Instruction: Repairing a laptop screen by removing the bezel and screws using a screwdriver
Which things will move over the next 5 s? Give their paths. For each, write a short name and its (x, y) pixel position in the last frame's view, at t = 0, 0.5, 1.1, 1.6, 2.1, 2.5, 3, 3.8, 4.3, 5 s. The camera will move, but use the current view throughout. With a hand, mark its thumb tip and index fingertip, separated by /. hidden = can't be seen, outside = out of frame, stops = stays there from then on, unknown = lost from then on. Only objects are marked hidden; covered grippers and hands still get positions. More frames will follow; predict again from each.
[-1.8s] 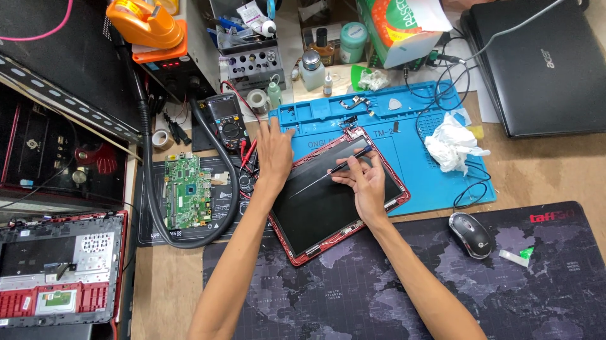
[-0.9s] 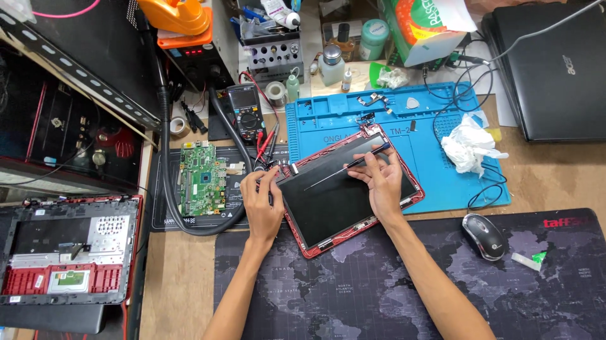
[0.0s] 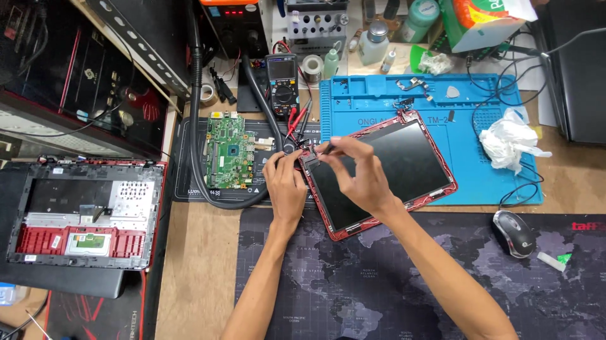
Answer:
dark-handled precision screwdriver: (321, 153) (314, 155) (308, 157) (307, 157) (307, 155) (313, 154) stops
left hand: (289, 168)/(301, 153) (292, 170)/(303, 153) (301, 177)/(304, 167) (304, 177)/(306, 172) (304, 177)/(304, 172) (304, 177)/(305, 171) (295, 177)/(297, 162) (305, 177)/(306, 174) stops
right hand: (321, 156)/(334, 137) (315, 159)/(319, 142) (311, 152)/(318, 145) (308, 157)/(311, 151) (301, 159)/(305, 150) (310, 158)/(320, 148) (318, 152)/(317, 146) (313, 156)/(316, 147) (311, 159)/(317, 147) (312, 155)/(310, 138)

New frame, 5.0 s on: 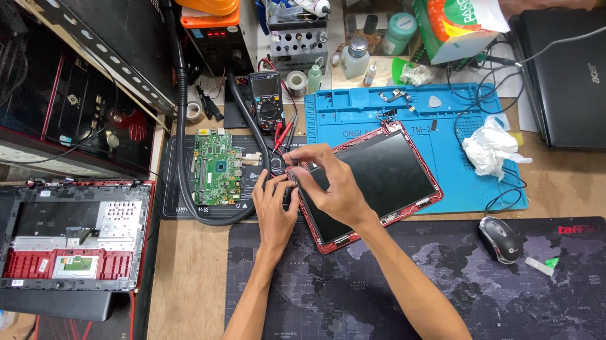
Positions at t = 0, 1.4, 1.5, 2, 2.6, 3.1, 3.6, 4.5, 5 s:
dark-handled precision screwdriver: (293, 165) (388, 168) (386, 169) (386, 168) (387, 168) (383, 163) (459, 114) (434, 101) (431, 95)
left hand: (295, 190)/(293, 187) (297, 181)/(296, 183) (301, 176)/(299, 177) (316, 125)/(315, 125) (318, 116)/(321, 114) (333, 142)/(332, 133) (361, 175)/(357, 150) stops
right hand: (294, 170)/(291, 154) (393, 143)/(409, 125) (392, 144)/(409, 126) (393, 143)/(408, 124) (394, 142)/(410, 124) (402, 142)/(421, 124) (475, 108)/(511, 95) (440, 82)/(461, 75) (435, 78)/(443, 73)

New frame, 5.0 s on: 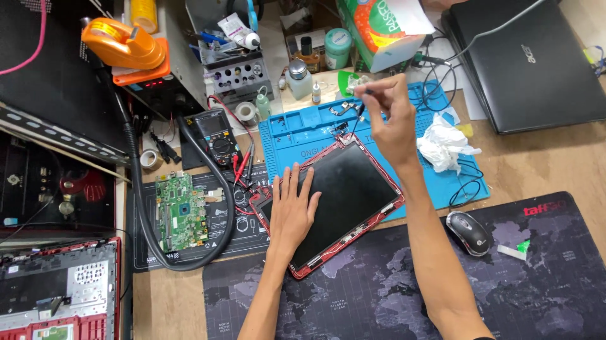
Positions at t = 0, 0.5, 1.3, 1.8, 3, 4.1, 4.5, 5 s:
dark-handled precision screwdriver: (361, 110) (363, 110) (360, 113) (361, 111) (345, 163) (350, 163) stops
left hand: (320, 193)/(313, 168) (320, 193)/(312, 169) (320, 193)/(311, 170) (319, 193)/(310, 171) (305, 190)/(302, 189) (305, 184)/(300, 185) (286, 142)/(280, 146) (279, 140)/(281, 140)
right hand: (360, 94)/(366, 88) (366, 96)/(376, 89) (360, 97)/(379, 83) (362, 97)/(376, 78) (365, 148)/(372, 142) stops

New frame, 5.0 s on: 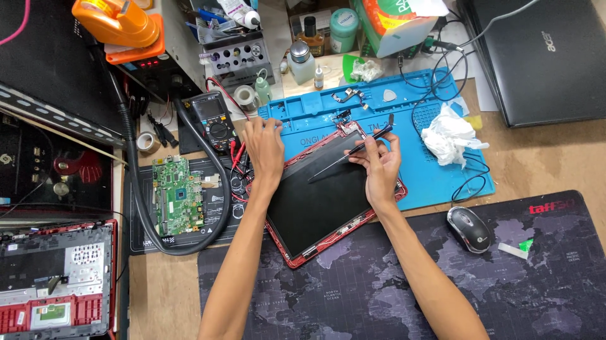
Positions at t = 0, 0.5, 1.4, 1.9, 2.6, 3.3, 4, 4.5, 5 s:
dark-handled precision screwdriver: (349, 155) (350, 154) (354, 151) (424, 130) (286, 171) (239, 187) (222, 193) (227, 191) (218, 192)
left hand: (278, 128)/(280, 128) (277, 142)/(283, 134) (298, 165)/(298, 149) (327, 195)/(322, 169) (262, 207)/(239, 193) (264, 207)/(238, 190) (261, 209)/(239, 191) stops
right hand: (369, 137)/(376, 130) (369, 138)/(376, 132) (374, 137)/(381, 132) (447, 127)/(478, 123) (290, 165)/(317, 144) (243, 188)/(241, 172) (215, 191)/(210, 188) (216, 200)/(212, 185) (218, 198)/(212, 191)

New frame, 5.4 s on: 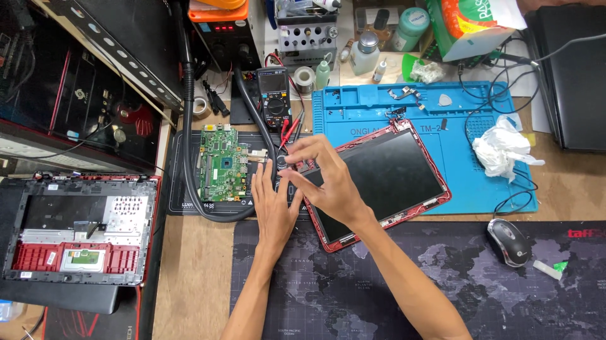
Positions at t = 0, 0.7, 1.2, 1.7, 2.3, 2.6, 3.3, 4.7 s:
dark-handled precision screwdriver: (295, 162) (292, 163) (293, 159) (351, 132) (385, 164) stops
left hand: (300, 187)/(287, 175) (297, 185)/(292, 177) (295, 185)/(291, 181) (291, 185)/(291, 183) (290, 185)/(291, 192) (299, 186)/(299, 187) (331, 116)/(331, 117) (332, 126)/(337, 118)
right hand: (287, 169)/(287, 159) (295, 165)/(289, 154) (294, 164)/(290, 147) (349, 138)/(372, 113) (385, 144)/(394, 127) (387, 145)/(397, 126) stops

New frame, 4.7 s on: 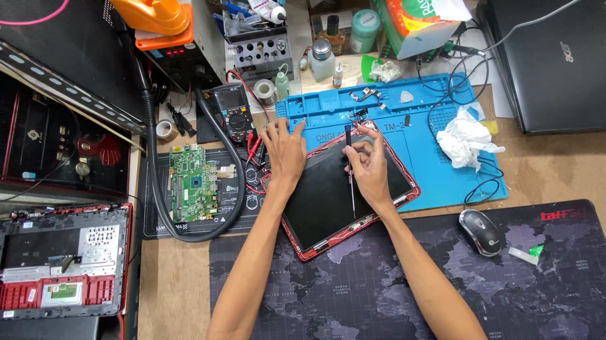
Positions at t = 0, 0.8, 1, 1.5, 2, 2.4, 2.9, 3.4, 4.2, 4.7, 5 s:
dark-handled precision screwdriver: (350, 168) (423, 128) (425, 113) (403, 108) (401, 110) (396, 108) (394, 111) (393, 109) (394, 109) (394, 109) (406, 116)
left hand: (298, 136)/(302, 127) (343, 190)/(340, 164) (344, 190)/(341, 164) (343, 191)/(341, 164) (343, 191)/(340, 165) (342, 191)/(340, 164) (340, 192)/(339, 164) (340, 192)/(338, 164) (341, 191)/(338, 164) (336, 192)/(334, 170) (320, 184)/(325, 171)
right hand: (350, 148)/(360, 128) (434, 118)/(482, 107) (438, 106)/(476, 90) (409, 102)/(427, 81) (406, 102)/(423, 82) (398, 93)/(411, 84) (392, 96)/(414, 88) (400, 90)/(410, 83) (398, 91)/(413, 83) (397, 99)/(416, 79) (420, 107)/(443, 88)

